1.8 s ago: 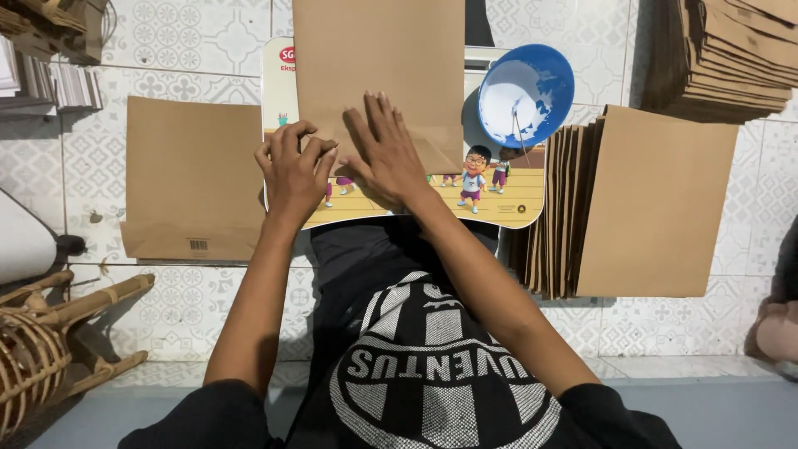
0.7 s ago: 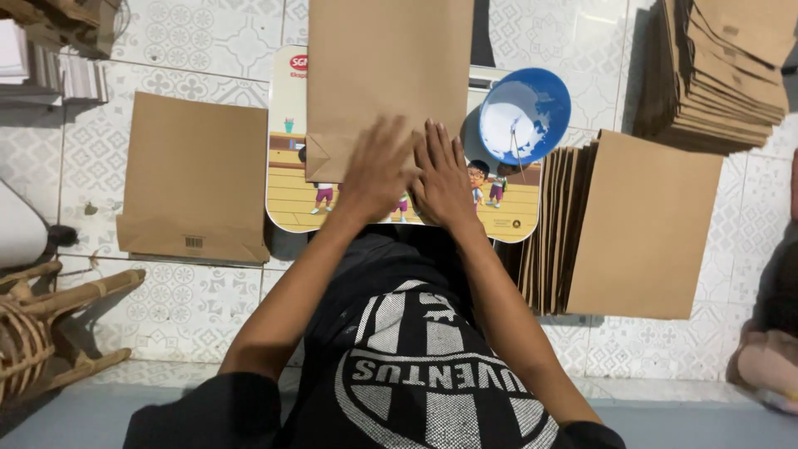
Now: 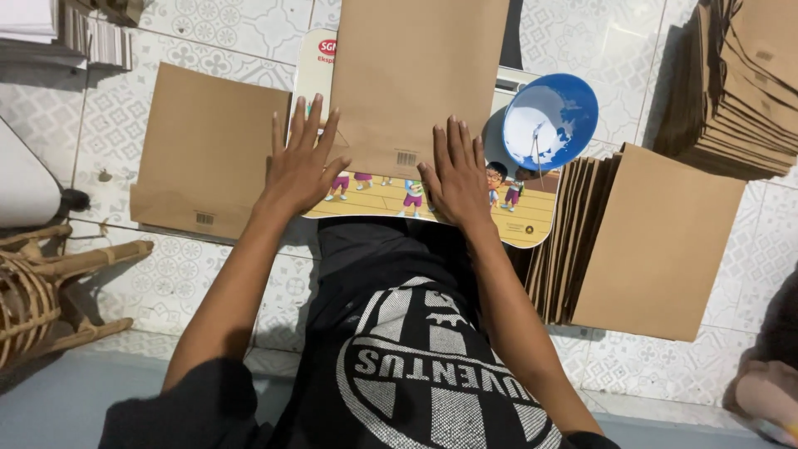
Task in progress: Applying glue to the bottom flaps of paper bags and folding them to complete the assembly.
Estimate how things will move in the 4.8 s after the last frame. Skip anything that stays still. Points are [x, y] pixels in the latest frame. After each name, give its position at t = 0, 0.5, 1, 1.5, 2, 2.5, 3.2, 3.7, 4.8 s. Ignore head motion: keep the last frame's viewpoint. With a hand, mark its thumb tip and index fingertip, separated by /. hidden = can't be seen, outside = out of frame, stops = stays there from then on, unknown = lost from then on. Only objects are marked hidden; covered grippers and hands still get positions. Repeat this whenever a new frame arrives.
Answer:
brown paper bag: [418, 72] [418, 72] [418, 72] [418, 72] outside outside [143, 145] [158, 155] [45, 14]
left hand: [347, 159]/[336, 113] [340, 169]/[332, 162] [354, 177]/[344, 165] [388, 171]/[392, 170] [350, 99]/[370, 100] [253, 102]/[257, 96] [141, 210]/[109, 213] [151, 220]/[122, 222] outside
right hand: [419, 165]/[437, 126] [420, 164]/[438, 125] [424, 162]/[443, 123] [434, 141]/[451, 98] outside outside [211, 96]/[223, 77] [229, 109]/[235, 90] outside

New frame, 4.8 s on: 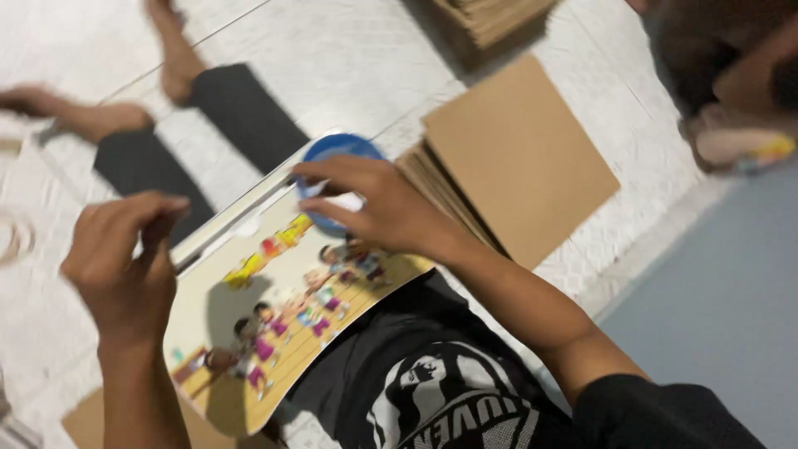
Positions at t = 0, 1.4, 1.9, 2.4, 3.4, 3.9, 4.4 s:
brown paper bag: [520, 160] [657, 92] [209, 159] [188, 164] [222, 172] [230, 189] [227, 183]
left hand: [162, 212]/[173, 206] [488, 18]/outside [73, 245]/[94, 186] [163, 218]/[95, 183] [241, 285]/[225, 247] [286, 296]/[261, 228] [292, 256]/[264, 206]
right hand: [309, 211]/[296, 175] [672, 172]/[733, 145] [250, 273]/[243, 277] [321, 210]/[307, 202] [333, 220]/[314, 210] [319, 260]/[297, 200] [328, 260]/[303, 210]

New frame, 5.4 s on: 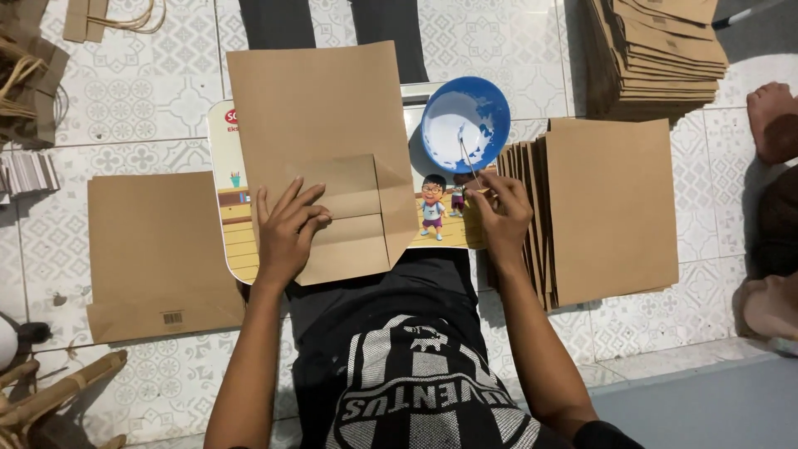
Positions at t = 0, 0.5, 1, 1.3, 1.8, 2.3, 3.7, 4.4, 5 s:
thin glue applicator stick: [466, 155] [475, 152] [476, 161] [476, 160] [471, 166] [474, 162] [402, 189] [395, 182] [400, 181]
left hand: [330, 216]/[329, 216] [338, 227]/[324, 226] [337, 225]/[326, 225] [328, 218]/[326, 220] [326, 217]/[324, 221] [333, 227]/[325, 225] [328, 220]/[319, 220] [309, 208]/[316, 200] [309, 206]/[312, 194]
right hand: [466, 191]/[480, 172] [498, 170]/[498, 160] [510, 172]/[511, 168] [513, 175]/[511, 174] [497, 173]/[496, 170] [520, 177]/[519, 178] [427, 209]/[430, 213] [412, 194]/[413, 200] [420, 195]/[423, 200]

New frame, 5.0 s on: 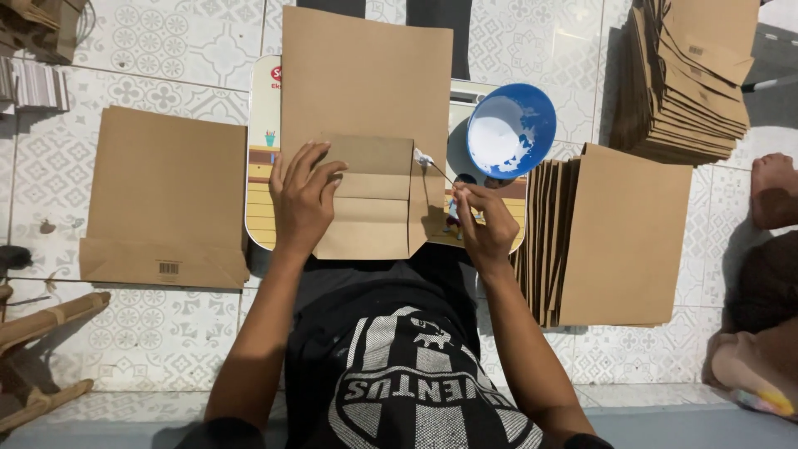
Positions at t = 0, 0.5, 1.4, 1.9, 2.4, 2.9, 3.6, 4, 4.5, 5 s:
thin glue applicator stick: [439, 171] [449, 177] [450, 172] [456, 178] [476, 187] [358, 172] [360, 167] [344, 175] [343, 181] [369, 152]
left hand: [340, 179]/[346, 168] [339, 178]/[344, 169] [342, 178]/[343, 169] [345, 181]/[340, 160] [343, 183]/[335, 162] [352, 191]/[324, 169] [347, 187]/[321, 172] [340, 184]/[312, 168] stops
right hand: [458, 188]/[460, 194] [471, 198]/[472, 204] [467, 190]/[470, 195] [474, 195]/[477, 201] [506, 214]/[511, 218] [380, 190]/[385, 190] [375, 185]/[379, 196] [361, 189]/[366, 195] [356, 195]/[366, 207] [388, 163]/[393, 176]

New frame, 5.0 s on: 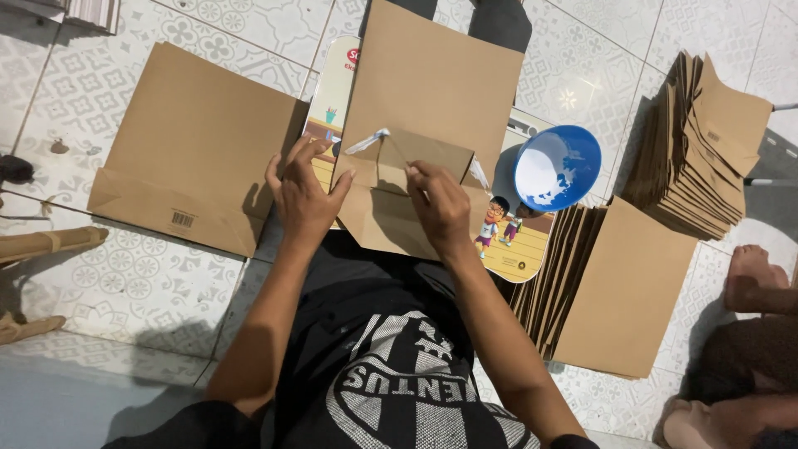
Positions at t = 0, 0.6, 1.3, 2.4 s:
thin glue applicator stick: [397, 150] [398, 146] [373, 162] [399, 144]
right hand: [412, 166]/[414, 181] [410, 166]/[412, 179] [394, 180]/[397, 190] [413, 160]/[416, 170]

